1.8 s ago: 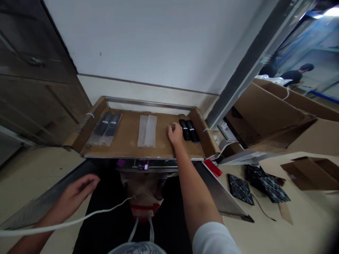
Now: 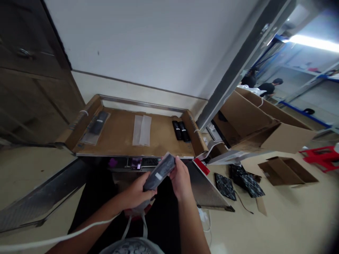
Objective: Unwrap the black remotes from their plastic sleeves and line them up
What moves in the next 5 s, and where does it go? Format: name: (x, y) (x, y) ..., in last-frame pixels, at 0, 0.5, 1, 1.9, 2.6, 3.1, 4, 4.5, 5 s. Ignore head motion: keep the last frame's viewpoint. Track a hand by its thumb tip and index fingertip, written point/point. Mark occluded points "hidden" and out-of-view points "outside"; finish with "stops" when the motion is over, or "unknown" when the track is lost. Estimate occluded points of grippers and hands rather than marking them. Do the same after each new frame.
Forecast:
black remote with white label: (159, 174) (158, 180) (153, 191) (122, 127) (123, 128) (124, 129) (125, 129) (125, 128) (126, 124)
translucent plastic sleeve: (157, 178) (158, 182) (166, 167) (165, 133) (165, 141) (164, 138) (166, 132) (144, 134) (143, 133)
left hand: (154, 193)/(156, 184) (163, 204)/(159, 194) (159, 205)/(155, 198) (125, 136)/(119, 140) (126, 137)/(120, 140) (126, 137)/(120, 140) (126, 137)/(121, 140) (126, 137)/(120, 141) (129, 133)/(125, 135)
right hand: (176, 155)/(166, 157) (172, 158)/(161, 157) (195, 143)/(180, 142) (156, 136)/(161, 129) (158, 126)/(163, 122) (159, 132)/(163, 127) (158, 141)/(165, 133) (150, 134)/(149, 130) (151, 131)/(147, 130)

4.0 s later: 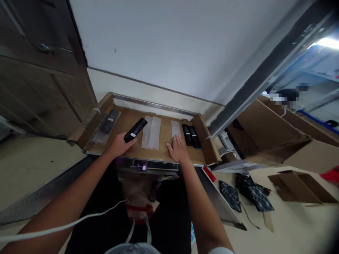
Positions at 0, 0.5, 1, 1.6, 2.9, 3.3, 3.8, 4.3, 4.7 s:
black remote with white label: (136, 130) (135, 130) (137, 125) (127, 121) (173, 139) (171, 136) (184, 133) (179, 143) (173, 137)
translucent plastic sleeve: (176, 136) (154, 136) stops
left hand: (137, 139)/(131, 141) (136, 139)/(130, 142) (140, 135)/(135, 136) (131, 129)/(129, 131) (124, 134)/(127, 132) stops
right hand: (167, 144)/(174, 137) (161, 137)/(159, 132) (162, 135)/(157, 132) (167, 133)/(164, 135) (167, 139)/(168, 138) (167, 138)/(166, 133) (180, 132)/(187, 131) (178, 149)/(183, 143) (172, 141)/(175, 138)

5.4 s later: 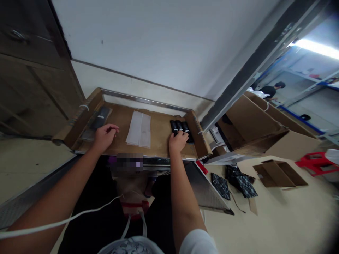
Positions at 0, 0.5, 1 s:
right hand: (175, 134)/(177, 132) (177, 134)/(176, 139) (176, 182)/(176, 190)

